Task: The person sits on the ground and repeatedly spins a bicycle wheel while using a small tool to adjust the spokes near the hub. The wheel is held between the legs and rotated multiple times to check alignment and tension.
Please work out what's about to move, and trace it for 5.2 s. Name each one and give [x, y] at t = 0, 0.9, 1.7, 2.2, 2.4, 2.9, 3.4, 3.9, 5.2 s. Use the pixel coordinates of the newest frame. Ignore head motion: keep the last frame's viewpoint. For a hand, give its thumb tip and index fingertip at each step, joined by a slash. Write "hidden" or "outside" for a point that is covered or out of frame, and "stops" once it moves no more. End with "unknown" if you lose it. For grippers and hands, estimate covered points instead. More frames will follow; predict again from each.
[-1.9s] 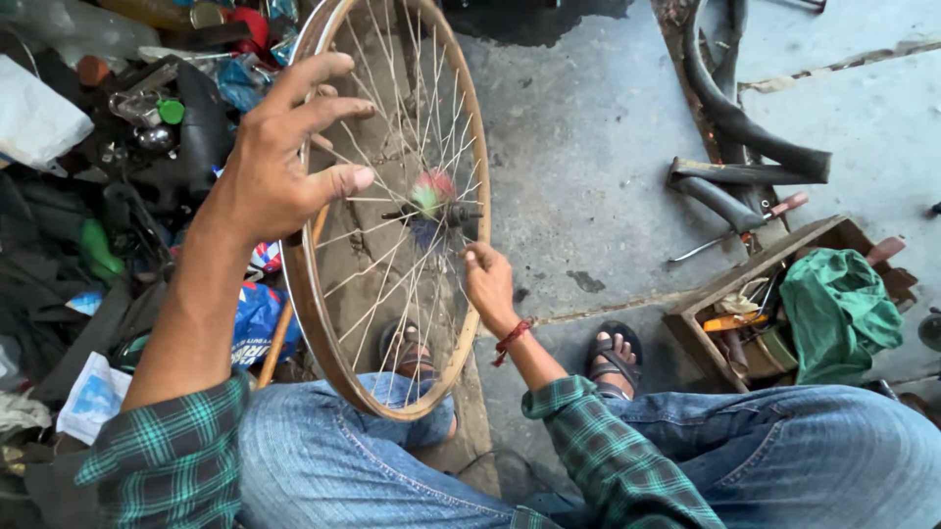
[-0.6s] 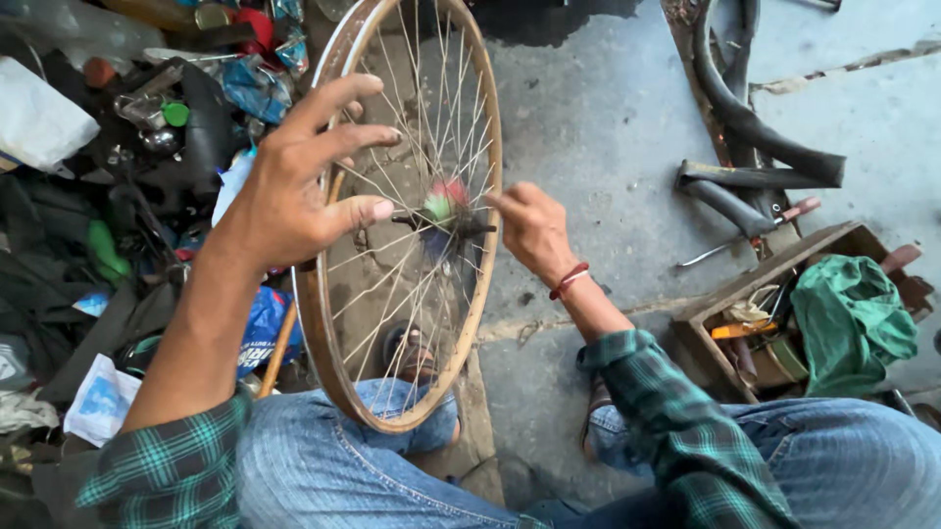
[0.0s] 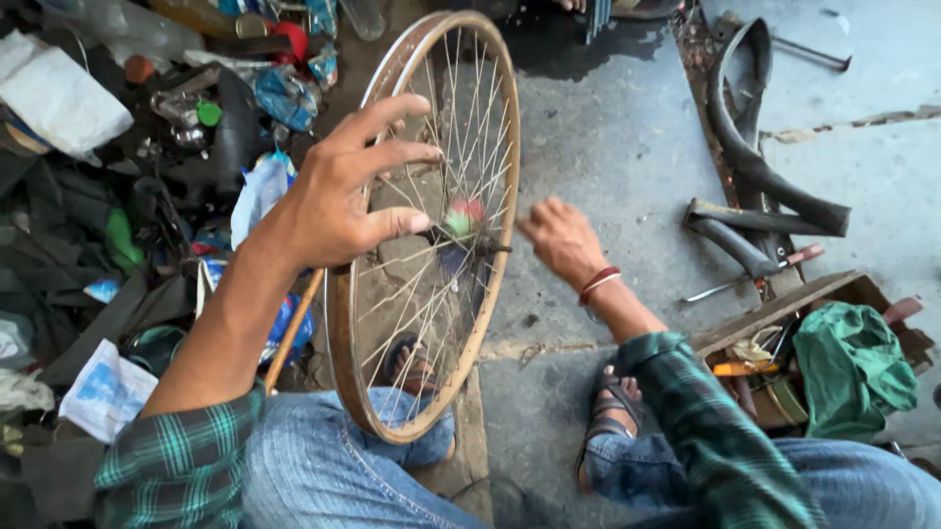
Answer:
rusty spoked bicycle wheel without tire: [426, 228] [427, 219] [434, 223] [428, 225] [441, 231] [496, 222] [487, 215] [483, 212] [477, 212]
left hand: [425, 230]/[431, 155] [413, 223]/[419, 148] [397, 200]/[394, 129] [404, 200]/[400, 132] [429, 198]/[428, 132] [493, 186]/[418, 59] [473, 183]/[439, 73] [470, 175]/[438, 80] [460, 184]/[421, 77]
right hand: [538, 228]/[516, 210] [541, 255]/[526, 238] [466, 295]/[452, 281] [522, 286]/[517, 281] [501, 289]/[491, 294] [483, 283]/[473, 287] [568, 258]/[567, 244] [519, 270]/[516, 282] [540, 266]/[540, 263]

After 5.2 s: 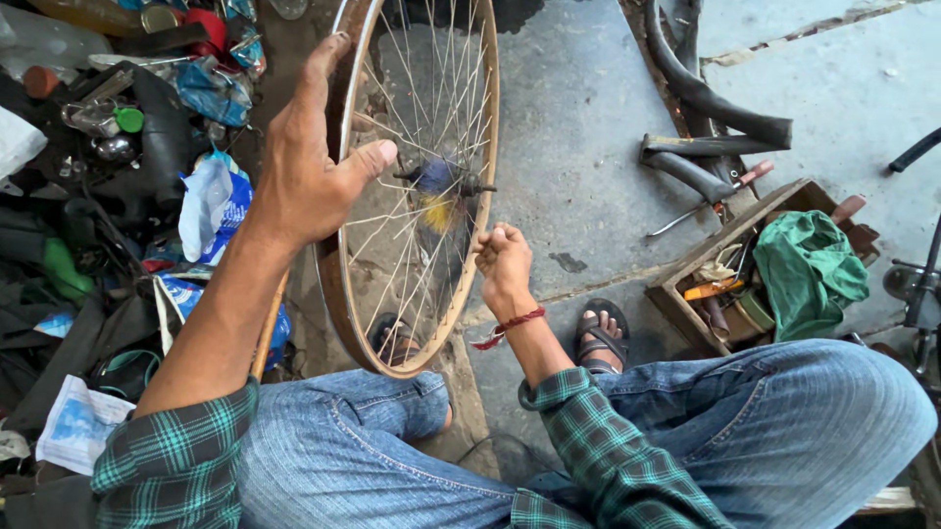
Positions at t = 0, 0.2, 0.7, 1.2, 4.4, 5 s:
rusty spoked bicycle wheel without tire: [415, 173] [415, 173] [415, 172] [407, 174] [401, 150] [401, 118]
left hand: [394, 148]/[333, 41] [395, 147]/[334, 41] [396, 153]/[337, 51] [391, 152]/[335, 40] [407, 121]/[381, 91] [405, 103]/[381, 29]
right hand: [497, 232]/[496, 228] [496, 223]/[503, 224] [485, 198]/[486, 203] [525, 200]/[523, 212] [569, 240]/[568, 219] [539, 239]/[534, 238]

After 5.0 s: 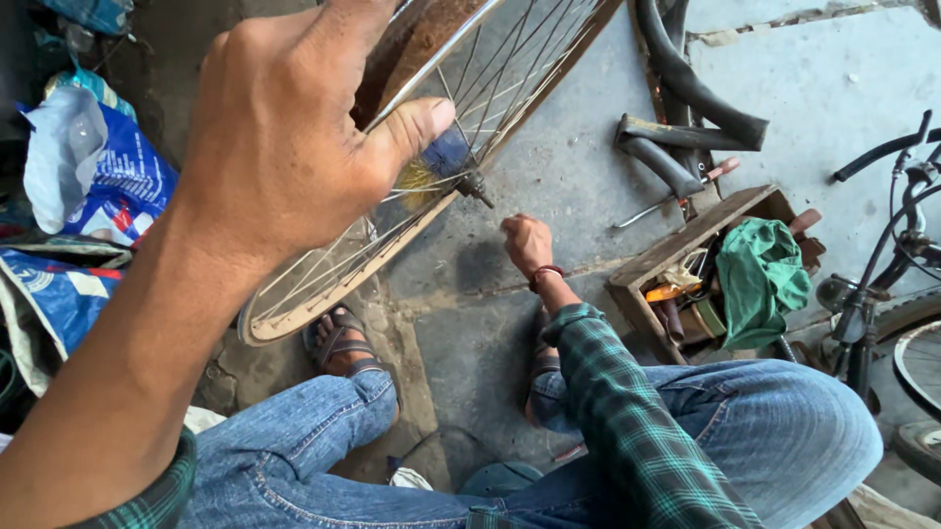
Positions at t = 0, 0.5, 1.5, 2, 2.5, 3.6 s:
rusty spoked bicycle wheel without tire: [426, 144] [443, 167] [472, 209] [488, 189] [494, 193] [467, 163]
right hand: [511, 230]/[505, 228] [661, 141]/[651, 134] [610, 389]/[620, 387] outside [684, 192]/[691, 195] [541, 197]/[549, 202]

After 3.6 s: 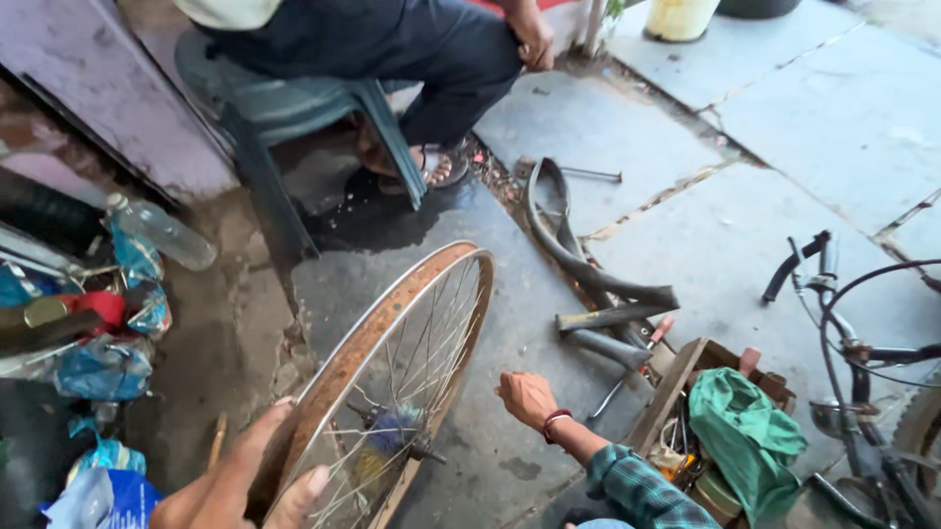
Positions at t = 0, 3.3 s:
right hand: [502, 389]/[511, 391] outside

